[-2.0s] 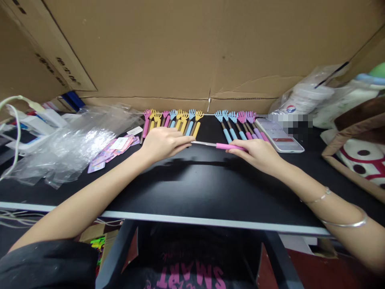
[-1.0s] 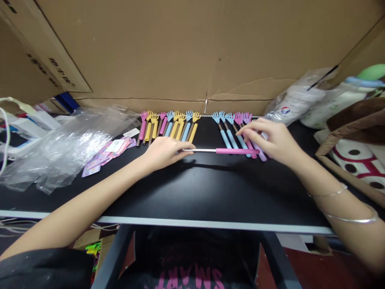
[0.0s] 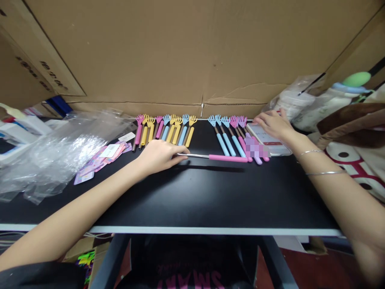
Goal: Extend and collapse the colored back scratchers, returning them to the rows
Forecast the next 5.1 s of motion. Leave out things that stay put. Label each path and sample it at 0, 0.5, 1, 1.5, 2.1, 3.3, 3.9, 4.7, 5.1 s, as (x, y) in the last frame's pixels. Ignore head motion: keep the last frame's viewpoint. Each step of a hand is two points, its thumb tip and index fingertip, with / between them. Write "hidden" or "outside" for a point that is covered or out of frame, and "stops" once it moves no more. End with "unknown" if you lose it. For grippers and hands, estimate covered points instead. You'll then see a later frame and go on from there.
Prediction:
left hand: (186, 156)/(183, 154) (186, 156)/(184, 155) (186, 155)/(183, 154) (185, 152)/(182, 148) (188, 153)/(188, 150) (191, 162)/(191, 159) (191, 158)/(191, 155) (194, 162)/(194, 159) (193, 158)/(192, 155)
right hand: (255, 121)/(254, 125) (255, 121)/(255, 126) (251, 118)/(251, 121) (221, 153)/(220, 151) (219, 156)/(215, 160) (218, 162)/(217, 157) (217, 163)/(216, 165) (216, 161)/(219, 157) (216, 162)/(213, 161)

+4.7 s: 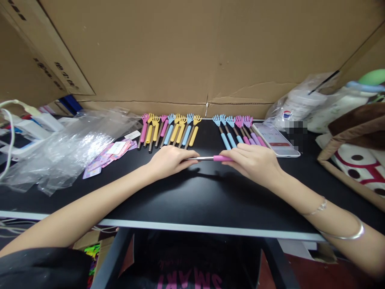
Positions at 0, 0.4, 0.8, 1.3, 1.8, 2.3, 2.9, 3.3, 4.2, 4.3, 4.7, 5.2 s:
left hand: (197, 161)/(197, 158) (197, 157)/(196, 154) (199, 162)/(197, 156) (199, 163)/(197, 163) (198, 161)/(199, 157) (201, 161)/(197, 156) (199, 164)/(194, 162) (202, 167)/(201, 173) (201, 164)/(195, 160) (200, 164)/(197, 160) (202, 166)/(202, 170) (194, 166)/(193, 163)
right hand: (220, 161)/(223, 156) (220, 162)/(217, 161) (220, 166)/(219, 175) (220, 164)/(223, 161) (220, 162)/(221, 157) (219, 166)/(218, 173) (217, 167)/(218, 167) (219, 165)/(223, 162) (217, 168)/(220, 170) (217, 168)/(219, 168) (218, 167)/(222, 164) (221, 164)/(225, 161)

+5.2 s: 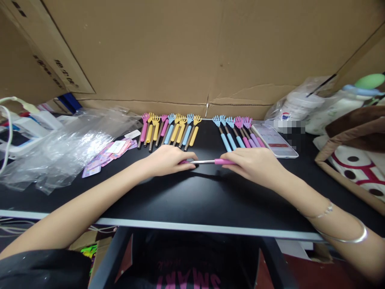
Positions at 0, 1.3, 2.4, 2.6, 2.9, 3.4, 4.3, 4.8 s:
pink telescopic back scratcher: (211, 161) (213, 161) (213, 160) (214, 163) (213, 161) (213, 162) (212, 153) (211, 157)
left hand: (194, 166)/(193, 162) (196, 163)/(192, 163) (196, 159)/(191, 156) (199, 163)/(194, 159) (197, 162)/(194, 160) (196, 164)/(194, 166) (190, 153)/(186, 153) (191, 153)/(187, 150)
right hand: (221, 164)/(225, 161) (222, 166)/(227, 163) (221, 165)/(222, 166) (222, 168)/(223, 176) (220, 165)/(225, 166) (220, 164)/(225, 162) (228, 156)/(227, 158) (226, 160)/(227, 169)

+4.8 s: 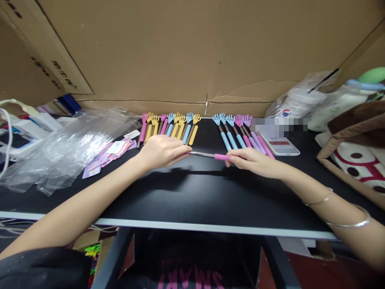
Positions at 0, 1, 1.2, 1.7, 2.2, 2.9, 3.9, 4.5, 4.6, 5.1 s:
left hand: (190, 152)/(187, 150) (193, 156)/(191, 157) (194, 156)/(192, 157) (193, 156)/(193, 156) (193, 154)/(191, 152) (194, 156)/(193, 155) (196, 161)/(196, 160) (192, 153)/(192, 150) (192, 155)/(190, 157) (192, 154)/(187, 156)
right hand: (226, 158)/(227, 168) (225, 158)/(226, 158) (225, 157)/(230, 155) (225, 157)/(228, 154) (224, 156)/(231, 165) (222, 160)/(227, 167) (225, 159)/(233, 157) (230, 158)/(230, 153) stops

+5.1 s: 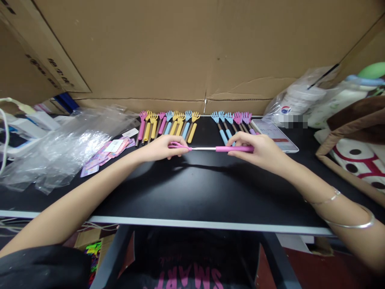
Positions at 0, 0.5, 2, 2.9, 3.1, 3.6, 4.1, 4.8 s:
right hand: (228, 153)/(229, 148) (226, 154)/(228, 152) (225, 157)/(225, 155) (225, 156)/(227, 152) (224, 158)/(226, 156) (223, 158)/(226, 160) (225, 157)/(226, 153) (229, 158)/(229, 154)

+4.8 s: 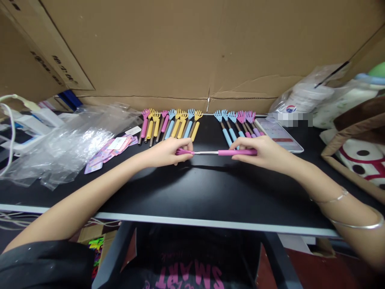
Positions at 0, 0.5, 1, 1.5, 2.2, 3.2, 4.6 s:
pink telescopic back scratcher: (215, 153) (212, 149) (213, 147) (213, 149) (214, 149) (210, 161) (210, 163)
left hand: (193, 156)/(188, 156) (189, 150)/(185, 150) (190, 145)/(184, 146) (193, 145)/(183, 145) (192, 150)/(186, 150) (188, 162)/(190, 160) (178, 164)/(180, 156)
right hand: (232, 157)/(232, 154) (230, 155)/(234, 154) (229, 152)/(236, 153) (226, 153)/(233, 157) (228, 152)/(234, 154) (227, 167)/(231, 163) (233, 172)/(239, 168)

